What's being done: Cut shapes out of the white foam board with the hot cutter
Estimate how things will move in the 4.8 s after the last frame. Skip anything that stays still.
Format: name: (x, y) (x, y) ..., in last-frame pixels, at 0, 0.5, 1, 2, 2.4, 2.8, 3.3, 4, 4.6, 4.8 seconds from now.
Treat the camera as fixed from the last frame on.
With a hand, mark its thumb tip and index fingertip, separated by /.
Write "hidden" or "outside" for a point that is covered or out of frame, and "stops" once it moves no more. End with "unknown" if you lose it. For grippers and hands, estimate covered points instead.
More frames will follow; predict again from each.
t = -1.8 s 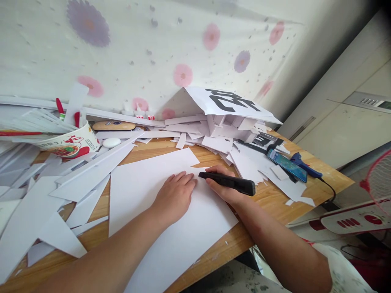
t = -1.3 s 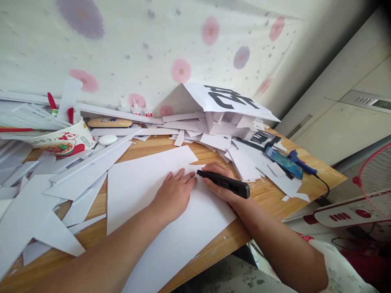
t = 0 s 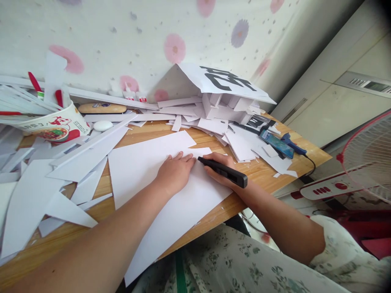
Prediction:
black handheld cutter: (224, 171) (225, 175) (230, 180) (245, 192) (254, 197) (260, 202) (278, 213) (314, 256) hidden hidden
right hand: (206, 168)/(203, 161) (208, 171)/(203, 163) (210, 174)/(206, 167) (220, 186)/(215, 177) (224, 190)/(218, 180) (225, 191)/(219, 182) (230, 195)/(223, 187) (238, 208)/(230, 197) (243, 217)/(235, 206) (243, 218)/(236, 207)

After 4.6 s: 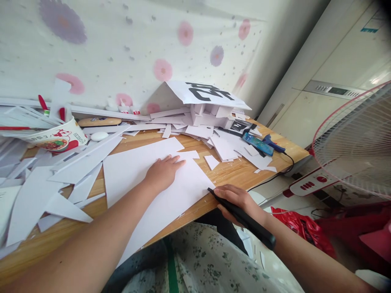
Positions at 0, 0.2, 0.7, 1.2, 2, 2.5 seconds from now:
black handheld cutter: (241, 216) (245, 221) (283, 248) (239, 175) (211, 150) (211, 150)
large white foam board: (153, 192) (153, 192) (153, 192) (153, 192) (153, 192) (160, 186)
left hand: (169, 169)/(184, 162) (170, 169)/(184, 162) (168, 169)/(182, 162) (167, 170)/(180, 161) (159, 159)/(164, 154) (144, 146)/(143, 136)
right hand: (221, 206)/(212, 195) (221, 207)/(212, 196) (230, 214)/(223, 202) (233, 162)/(220, 154) (202, 173)/(201, 163) (208, 166)/(207, 157)

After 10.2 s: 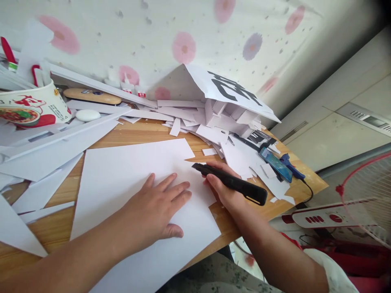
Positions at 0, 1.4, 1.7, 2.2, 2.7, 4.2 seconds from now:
black handheld cutter: (231, 182) (225, 201) (233, 213) (240, 230) (257, 254) (215, 185)
left hand: (179, 230)/(190, 196) (184, 233)/(192, 195) (182, 232)/(191, 194) (184, 232)/(191, 193) (184, 229)/(191, 193) (177, 218)/(180, 186)
right hand: (208, 175)/(208, 164) (205, 190)/(200, 180) (211, 201)/(205, 189) (216, 215)/(210, 201) (226, 231)/(221, 217) (193, 178)/(190, 169)

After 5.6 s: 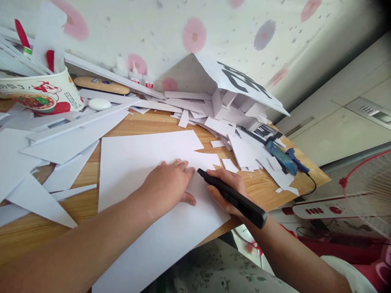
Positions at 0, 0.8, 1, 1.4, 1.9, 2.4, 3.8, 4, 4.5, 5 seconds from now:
black handheld cutter: (233, 196) (240, 210) (238, 214) (246, 229) (263, 261) outside (268, 209) (284, 174) (228, 146) (227, 148)
left hand: (195, 200)/(191, 172) (195, 198)/(195, 174) (195, 198)/(195, 173) (196, 200)/(195, 171) (195, 198)/(195, 171) (194, 198)/(195, 170) (155, 155)/(150, 139) (177, 180)/(179, 160) (191, 203)/(191, 169) (191, 197)/(191, 165)
right hand: (211, 187)/(207, 177) (215, 198)/(210, 185) (215, 201)/(211, 188) (221, 213)/(217, 199) (233, 235)/(229, 219) (243, 255)/(240, 238) (244, 197)/(240, 190) (257, 166)/(246, 160) (209, 151)/(205, 148) (209, 153)/(206, 149)

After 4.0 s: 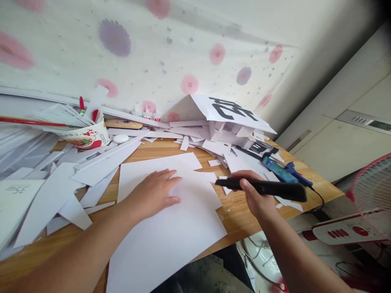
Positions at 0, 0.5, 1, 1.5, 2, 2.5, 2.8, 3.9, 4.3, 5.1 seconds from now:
black handheld cutter: (263, 187) (219, 165) (219, 166) (219, 167) (220, 172) (222, 172) (223, 170) (231, 163) (248, 192) (247, 198)
left hand: (178, 197)/(180, 179) (191, 218)/(192, 187) (191, 214)/(192, 184) (192, 213)/(192, 183) (193, 212)/(192, 183) (192, 212)/(191, 183) (192, 212)/(191, 183) (193, 213)/(191, 183) (165, 180)/(163, 166) (154, 168)/(143, 167)
right hand: (241, 181)/(234, 177) (204, 171)/(201, 168) (204, 172)/(202, 168) (204, 174)/(201, 169) (205, 179)/(201, 174) (208, 178)/(204, 173) (210, 178)/(205, 174) (218, 168)/(215, 165) (247, 183)/(234, 177) (216, 234)/(217, 211)

